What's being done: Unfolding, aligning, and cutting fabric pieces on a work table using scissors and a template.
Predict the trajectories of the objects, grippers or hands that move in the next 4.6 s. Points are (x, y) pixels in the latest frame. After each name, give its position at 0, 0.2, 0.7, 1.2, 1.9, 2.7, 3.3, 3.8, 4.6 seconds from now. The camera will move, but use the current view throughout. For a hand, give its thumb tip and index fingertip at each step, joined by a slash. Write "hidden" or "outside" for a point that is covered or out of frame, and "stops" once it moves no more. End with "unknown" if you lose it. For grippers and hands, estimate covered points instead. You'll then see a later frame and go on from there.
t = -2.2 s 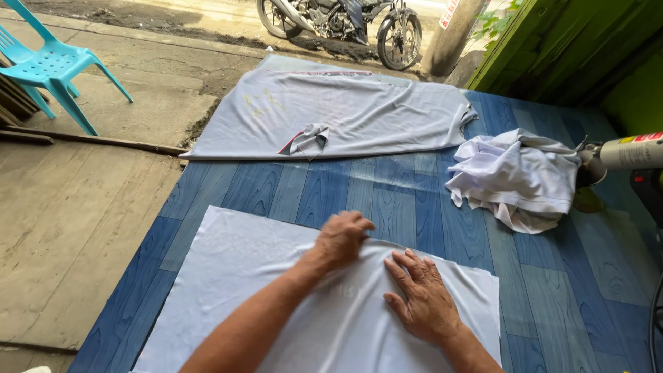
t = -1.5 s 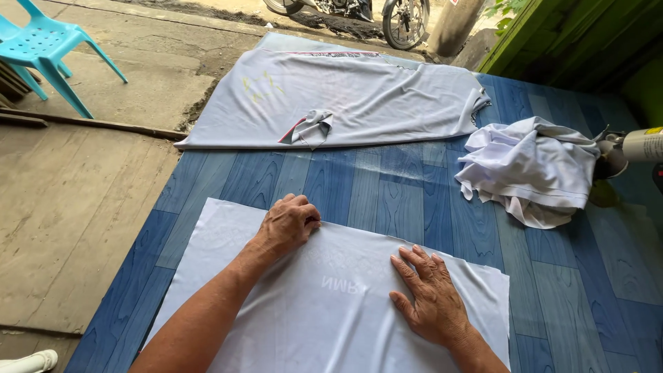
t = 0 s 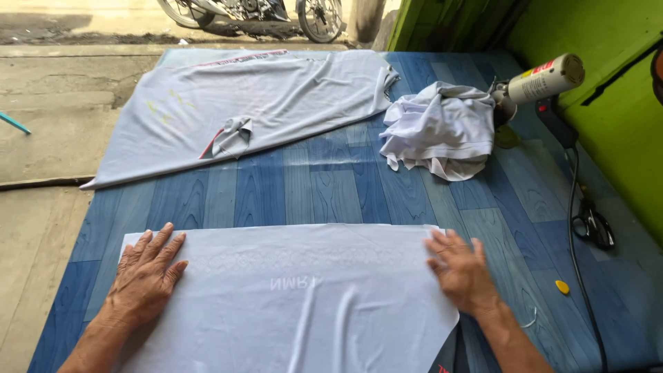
white rectangular fabric panel: (290, 306) (284, 308) (283, 301) (277, 209) (271, 274) stops
left hand: (184, 263)/(181, 234) (166, 243)/(169, 224) (145, 232)/(153, 233) (66, 262)/(62, 259) outside/(124, 369) (332, 349)/(335, 350) (344, 347)/(344, 342) (348, 348)/(346, 342) (348, 351)/(345, 348)
right hand: (428, 260)/(426, 240) (425, 229)/(422, 212) (426, 214)/(425, 221) (479, 231)/(483, 221) (432, 321)/(429, 309) (406, 333)/(401, 325) (402, 330)/(403, 326) (407, 324)/(405, 327) (418, 327)/(411, 329)

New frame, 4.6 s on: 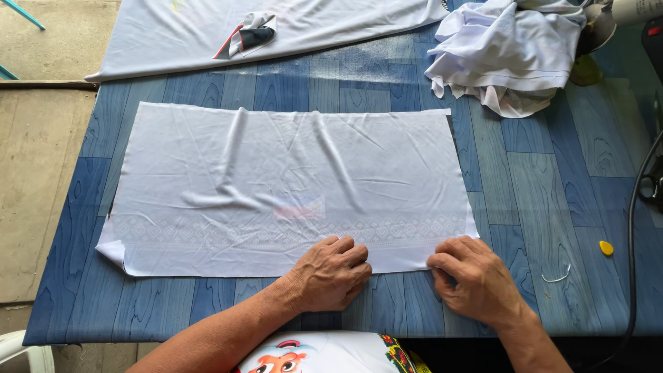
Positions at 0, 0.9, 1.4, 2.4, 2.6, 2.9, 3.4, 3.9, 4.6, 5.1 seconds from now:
white rectangular fabric panel: (290, 190) (291, 191) (322, 199) (318, 196) (293, 196) (274, 195) (304, 204) (310, 213) (376, 236) (332, 217)
left hand: (361, 276)/(358, 273) (263, 231)/(260, 204) (125, 245)/(119, 213) (152, 259)/(148, 236) (132, 250)/(132, 228) (105, 222)/(104, 202) (467, 327)/(449, 318) (451, 319)/(445, 320) outside (215, 209)/(223, 218)
right hand: (439, 264)/(432, 265) (401, 226)/(401, 192) (436, 247)/(434, 205) (446, 241)/(448, 208) (443, 243)/(440, 210) (486, 225)/(482, 203) (485, 212)/(479, 197) (470, 181)/(458, 183) (576, 165)/(562, 166) (361, 81)/(351, 77)

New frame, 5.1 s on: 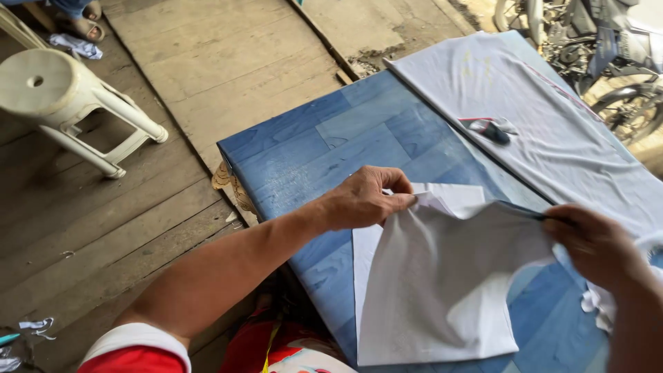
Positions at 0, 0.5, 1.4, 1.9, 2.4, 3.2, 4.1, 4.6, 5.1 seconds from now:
white rectangular fabric panel: (440, 285) (426, 244) (444, 268) (442, 296) (441, 325) (436, 267) (436, 275) (427, 338) (449, 360)
left hand: (416, 201)/(410, 210) (369, 180)/(367, 188) (434, 341)/(431, 342) unknown
right hand: (548, 231)/(544, 221) (488, 205)/(483, 202) (593, 330)/(582, 338) unknown

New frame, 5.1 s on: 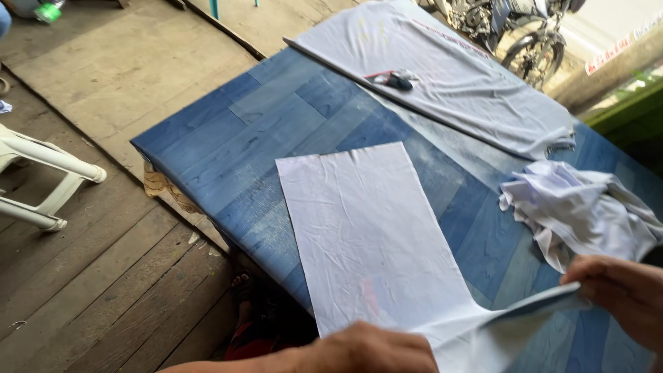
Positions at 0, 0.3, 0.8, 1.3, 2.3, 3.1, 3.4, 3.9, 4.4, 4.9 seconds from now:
white rectangular fabric panel: (378, 264) (376, 232) (365, 213) (360, 214) (359, 208) (361, 202) (359, 202) (363, 207) (361, 208) (373, 215)
left hand: outside (334, 205)/(336, 209) (299, 172)/(297, 178) (279, 165)/(286, 171) (280, 160)/(285, 165) (290, 169)/(285, 172) (286, 172)/(283, 173) (287, 170)/(285, 169) (292, 175)/(295, 163) (338, 207)/(343, 183)
right hand: (581, 284)/(566, 282) (463, 180)/(456, 179) (414, 154)/(411, 159) (419, 148)/(415, 147) (410, 150)/(406, 150) (395, 148)/(391, 149) (389, 145)/(388, 146) (392, 146)/(391, 145) (394, 143)/(395, 141) (415, 146)/(423, 122)

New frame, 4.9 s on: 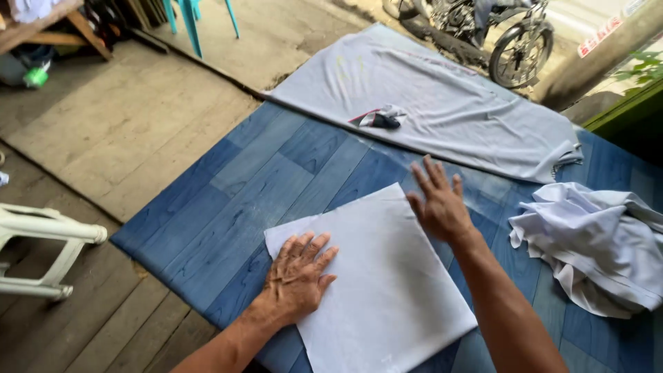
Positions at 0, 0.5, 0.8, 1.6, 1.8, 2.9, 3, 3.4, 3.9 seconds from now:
white rectangular fabric panel: (373, 285) (364, 296) (365, 292) (363, 265) (363, 265) (390, 298) (397, 303) (406, 297) (396, 307)
left hand: (334, 277)/(336, 249) (355, 276)/(349, 240) (363, 277)/(360, 237) (353, 272)/(369, 245) (314, 368)/(315, 348) (366, 289)/(392, 256) (372, 293)/(399, 260) (382, 341)/(419, 303) (380, 347)/(414, 309)
right hand: (409, 195)/(414, 167) (387, 311)/(386, 259) (385, 351)/(386, 283) outside/(434, 366) outside outside outside outside outside

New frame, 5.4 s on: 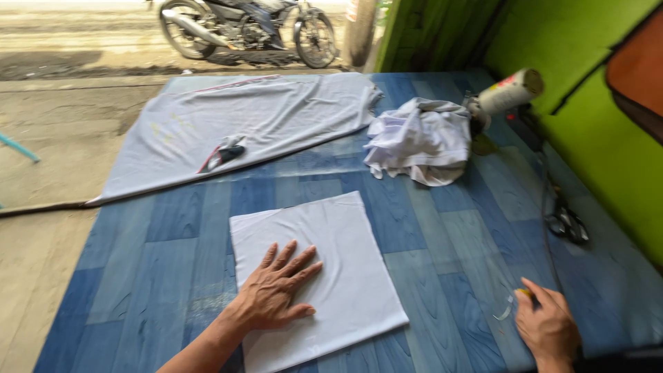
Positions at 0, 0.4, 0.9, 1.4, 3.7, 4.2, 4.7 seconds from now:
L-shaped metal ruler: hidden hidden hidden hidden hidden outside (371, 229)
left hand: (315, 312)/(321, 264) (316, 309)/(322, 262) (314, 309)/(320, 262) (257, 196)/(255, 179) (417, 298)/(439, 271) outside/(379, 332) (141, 285)/(153, 248)

